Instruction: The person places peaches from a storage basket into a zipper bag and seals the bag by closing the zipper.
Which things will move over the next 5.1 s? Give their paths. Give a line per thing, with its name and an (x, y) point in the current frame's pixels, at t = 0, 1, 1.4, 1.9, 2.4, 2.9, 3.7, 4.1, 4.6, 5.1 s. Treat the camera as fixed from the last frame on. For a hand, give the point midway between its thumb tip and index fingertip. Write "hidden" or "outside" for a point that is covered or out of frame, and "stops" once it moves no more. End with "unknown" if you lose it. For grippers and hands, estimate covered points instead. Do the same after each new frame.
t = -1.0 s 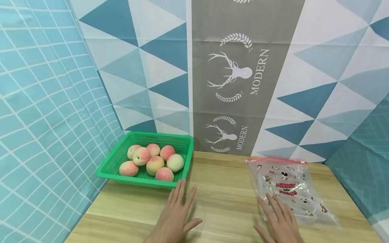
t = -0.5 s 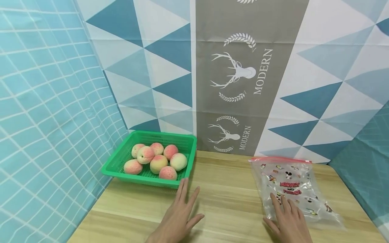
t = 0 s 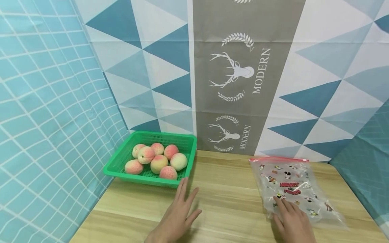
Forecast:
clear Mickey bag with red zipper: (287, 187) (283, 187) (282, 188) (275, 190) (269, 193) (258, 188) (251, 184) (251, 190) (252, 200) (250, 207)
left hand: (196, 200) (219, 191) (229, 182) (245, 182) (242, 180) (235, 174) (231, 179) (233, 191) (217, 201) (219, 191)
right hand: (272, 209) (276, 206) (277, 209) (269, 217) (262, 235) (257, 226) (258, 181) (236, 161) (237, 177) (229, 192)

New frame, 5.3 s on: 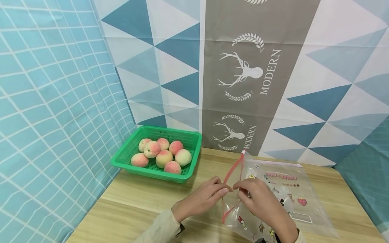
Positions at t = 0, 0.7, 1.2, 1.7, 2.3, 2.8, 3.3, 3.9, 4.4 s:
clear Mickey bag with red zipper: (255, 205) (251, 199) (247, 196) (247, 197) (250, 198) (251, 197) stops
left hand: (227, 192) (213, 188) (214, 190) (215, 185) (202, 174) (183, 163) (171, 164) (173, 167) (173, 166)
right hand: (234, 191) (257, 179) (246, 183) (242, 181) (244, 179) (247, 177) stops

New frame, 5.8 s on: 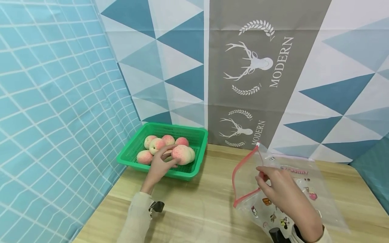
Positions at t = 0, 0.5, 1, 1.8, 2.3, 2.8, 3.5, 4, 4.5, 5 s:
clear Mickey bag with red zipper: (264, 197) (261, 195) (261, 196) (257, 196) (255, 194) (256, 189) (261, 187) (269, 182) (268, 182) (258, 177)
pink and cream peach: (181, 155) (177, 151) (186, 154) (216, 157) (228, 167) (225, 173) (225, 179) (232, 182) (233, 184) (238, 186)
left hand: (174, 153) (166, 150) (172, 151) (205, 154) (222, 167) (225, 175) (227, 181) (232, 180) (232, 182) (227, 176)
right hand: (254, 175) (248, 172) (246, 175) (241, 178) (240, 177) (244, 174) (245, 173) (245, 170) (250, 168) (251, 167)

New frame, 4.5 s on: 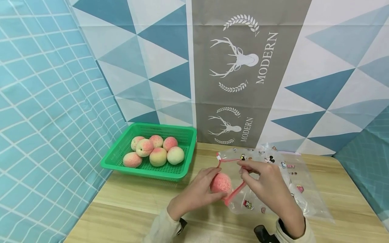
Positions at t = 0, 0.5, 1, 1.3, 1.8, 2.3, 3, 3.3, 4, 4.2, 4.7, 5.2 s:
clear Mickey bag with red zipper: (255, 182) (246, 177) (244, 181) (245, 181) (245, 181) (244, 182) (243, 181) stops
pink and cream peach: (221, 184) (226, 186) (257, 196) stops
left hand: (221, 182) (216, 176) (215, 175) (216, 173) (206, 166) (201, 162) (186, 151) (180, 150) (175, 151) (176, 153) (178, 154) (175, 160)
right hand: (238, 168) (239, 167) (242, 164) (244, 163) (244, 163) (242, 165) (239, 166) (238, 165) (239, 165) (239, 165) (237, 166) (235, 167)

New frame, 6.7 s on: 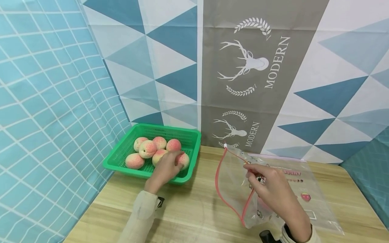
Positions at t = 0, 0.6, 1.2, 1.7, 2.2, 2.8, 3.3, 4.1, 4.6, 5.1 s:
pale green and pink peach: (182, 161) (180, 157) (182, 154) (185, 155) (190, 158) (206, 168) (221, 183) (219, 187) (247, 195) (247, 195)
left hand: (180, 159) (178, 155) (180, 153) (184, 155) (189, 157) (206, 170) (223, 188) (221, 194) (221, 195) (224, 193)
right hand: (244, 172) (244, 172) (247, 170) (245, 170) (245, 171) (243, 175) (240, 176) (246, 175) (246, 175) (254, 172)

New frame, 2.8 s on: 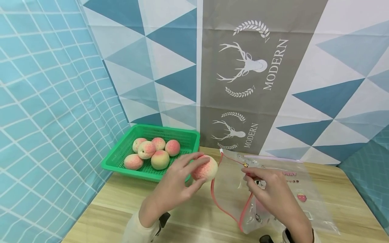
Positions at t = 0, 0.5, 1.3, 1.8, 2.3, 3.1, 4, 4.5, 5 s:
pale green and pink peach: (205, 169) (220, 184) (218, 188) (246, 195) stops
left hand: (205, 171) (221, 189) (220, 194) (220, 196) (223, 194) (203, 175) (192, 167) (185, 163) (182, 161)
right hand: (241, 176) (239, 176) (245, 176) (244, 176) (252, 173) (250, 174) (251, 173) stops

